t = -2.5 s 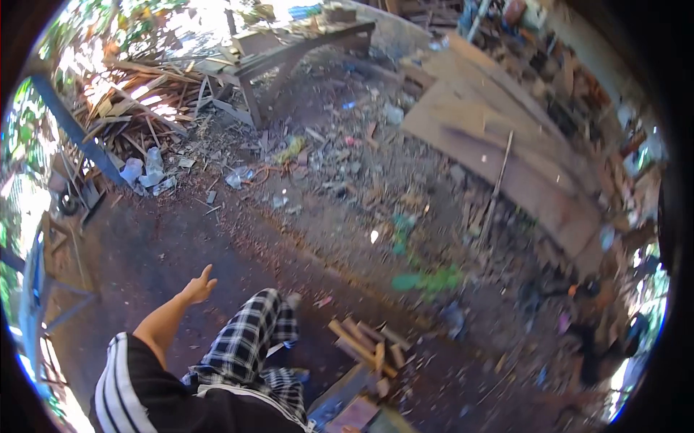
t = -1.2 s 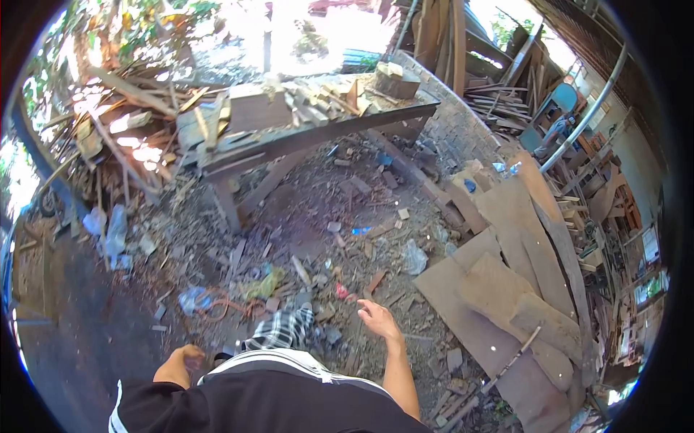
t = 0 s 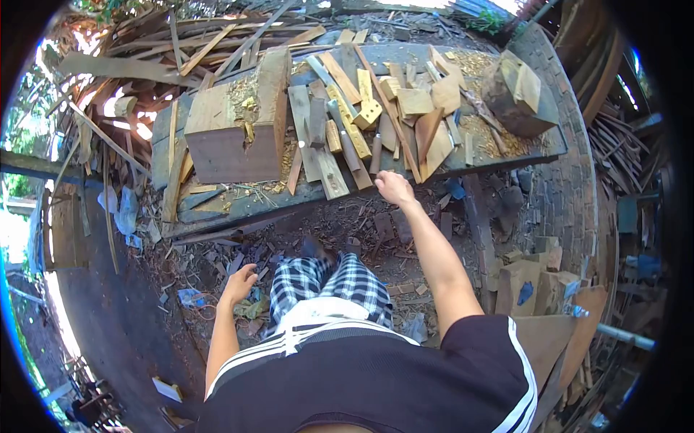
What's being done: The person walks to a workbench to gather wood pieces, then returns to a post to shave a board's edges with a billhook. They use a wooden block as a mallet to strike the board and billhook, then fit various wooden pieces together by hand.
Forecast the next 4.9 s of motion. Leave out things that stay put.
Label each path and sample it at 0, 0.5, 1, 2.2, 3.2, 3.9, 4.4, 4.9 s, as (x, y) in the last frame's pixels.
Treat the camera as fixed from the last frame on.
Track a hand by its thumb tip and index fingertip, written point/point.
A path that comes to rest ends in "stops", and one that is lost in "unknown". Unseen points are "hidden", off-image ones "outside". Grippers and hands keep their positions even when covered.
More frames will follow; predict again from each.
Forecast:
dark rectangular wooden block: (318, 121) (317, 115) (271, 144) (306, 204) (239, 261) (229, 286) (229, 342) (226, 389)
grey slotted wooden piece: (330, 173) (330, 173) (330, 173) (330, 173) (319, 141) (317, 149) (287, 150) (283, 165)
left hand: (257, 277)/(253, 265) (242, 255)/(238, 245) (252, 278)/(245, 273) (224, 313)/(231, 304) (230, 252)/(240, 257) (222, 280)/(232, 281) (219, 338)/(228, 336) (220, 385)/(227, 383)
right hand: (377, 180)/(379, 178) (307, 135)/(328, 121) (299, 141)/(276, 160) (295, 195)/(303, 187) (323, 185)/(337, 159) (319, 178)/(335, 161) (283, 178)/(318, 154) (277, 244)/(282, 229)

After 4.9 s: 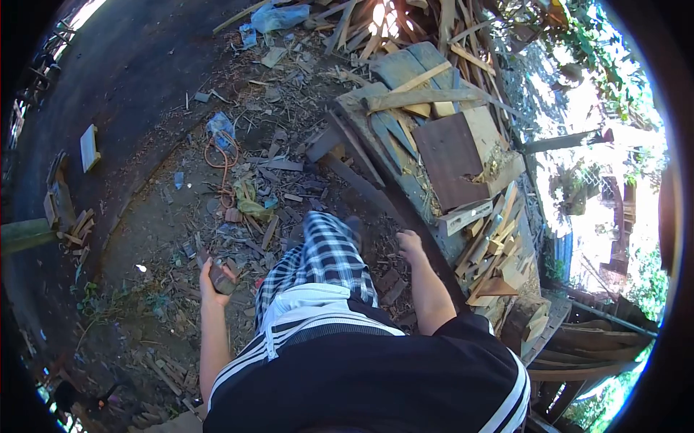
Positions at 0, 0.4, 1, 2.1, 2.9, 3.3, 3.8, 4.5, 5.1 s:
dark rectangular wooden block: (217, 274) (171, 250) (50, 152) (49, 127) (18, 166) (22, 178) (33, 197) stops
left hand: (205, 258)/(216, 266) (166, 251)/(184, 247) (65, 156)/(73, 165) (28, 211)/(30, 215) (18, 190)/(20, 194) (27, 190)/(30, 193) (48, 200)/(44, 208) (53, 206)/(48, 207) (52, 206)/(48, 208)
right hand: (396, 235)/(403, 230) (328, 195)/(329, 188) (127, 98)/(127, 96) (62, 127)/(67, 126) (27, 161)/(32, 154) (31, 172)/(35, 164) (43, 188)/(41, 188) (44, 193)/(42, 193) (44, 194)/(42, 194)

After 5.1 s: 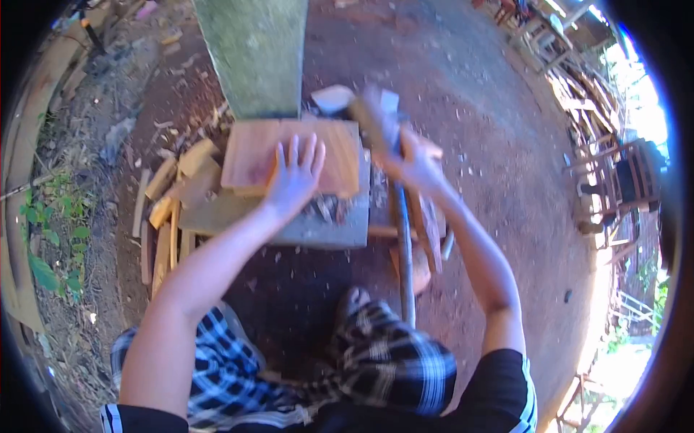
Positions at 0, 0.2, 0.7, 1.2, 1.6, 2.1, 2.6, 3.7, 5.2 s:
wide reddish wooden board: (292, 157) (292, 157) (293, 155) (293, 155) (293, 155) (294, 143) (285, 153) (324, 131) (322, 135)
long-handled billhook: (402, 216) (402, 216) (402, 216) (402, 216) (402, 216) (402, 216) (460, 211) (465, 235) (427, 217)
dark rectangular wooden block: (375, 124) (480, 90) (377, 127) (449, 107) (388, 151) (396, 204) (403, 206) stops
left hand: (307, 168)/(317, 140) (307, 172)/(319, 143) (306, 170)/(318, 142) (306, 170)/(319, 143) (304, 170)/(321, 142) (290, 156)/(332, 140) (281, 162)/(324, 165) (324, 116)/(343, 132) (325, 107)/(328, 104)
right hand: (375, 157)/(394, 136) (407, 117)/(436, 99) (380, 154)/(398, 136) (419, 134)/(452, 117) (389, 178)/(407, 148) (386, 216)/(400, 207) (400, 235)/(412, 211) (398, 256)/(407, 245) (380, 250)/(393, 215)

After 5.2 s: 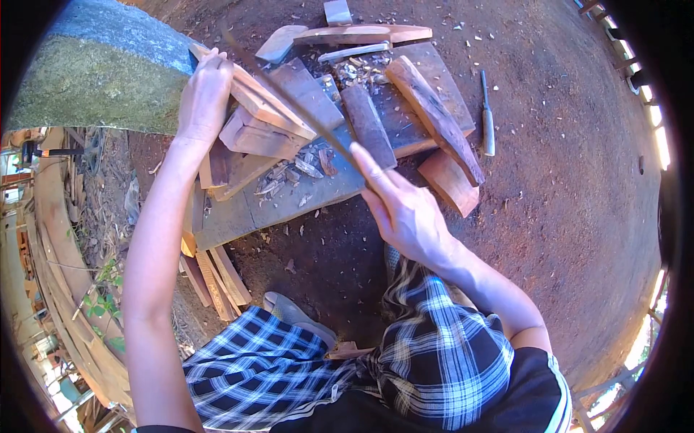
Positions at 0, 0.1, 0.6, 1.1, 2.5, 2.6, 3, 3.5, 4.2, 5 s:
wide reddish wooden board: (255, 95) (255, 92) (256, 93) (261, 93) (258, 90) (257, 93) (255, 95) (243, 105) (235, 111) (193, 200)
long-handled billhook: (347, 154) (352, 160) (359, 158) (359, 152) (359, 160) (371, 154) (381, 140) (411, 124) (398, 128) (401, 136)
left hand: (221, 75)/(225, 69) (225, 72)/(227, 65) (226, 70)/(229, 59) (288, 123)/(256, 73) (285, 123)/(229, 62) (282, 124)/(228, 65) (273, 121)/(222, 73) (203, 131)/(197, 98) (202, 167)/(204, 134) (234, 240)/(225, 209)
right hand: (370, 197)/(359, 146) (375, 198)/(363, 151) (374, 196)/(365, 148) (369, 197)/(360, 150) (374, 198)/(365, 154) (378, 195)/(372, 146) (391, 187)/(388, 141) (412, 165)/(400, 137) stops

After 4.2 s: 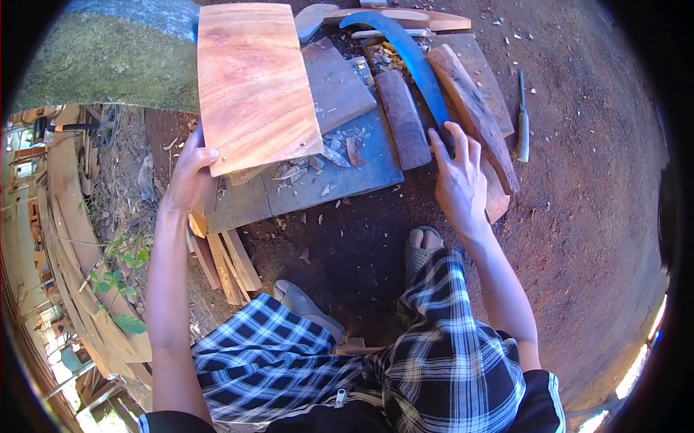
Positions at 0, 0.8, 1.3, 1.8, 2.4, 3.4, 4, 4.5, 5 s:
wide reddish wooden board: (256, 89) (205, 184) (253, 115) (253, 118) (260, 117) (269, 119) (251, 130) stops
long-handled billhook: (442, 124) (442, 126) (442, 124) (435, 121) (425, 139) stops
dark rectangular wooden block: (403, 119) (403, 119) (403, 119) (403, 119) (397, 110) (364, 112) (286, 59) (283, 49) outside
left hand: (216, 149)/(220, 113) (247, 233)/(239, 196) (270, 111)/(285, 106) (240, 191)/(260, 192) (197, 155)/(198, 155) (212, 151)/(208, 146) (265, 154)/(263, 118) (261, 151)/(267, 116) (256, 151)/(267, 116)
right hand: (449, 170)/(437, 135) (449, 168)/(437, 136) (446, 169)/(436, 136) (430, 155)/(435, 124) (406, 148)/(420, 99) (393, 138)/(371, 114) (313, 96)/(308, 32) (304, 82)/(298, 25) (310, 72)/(309, 7)

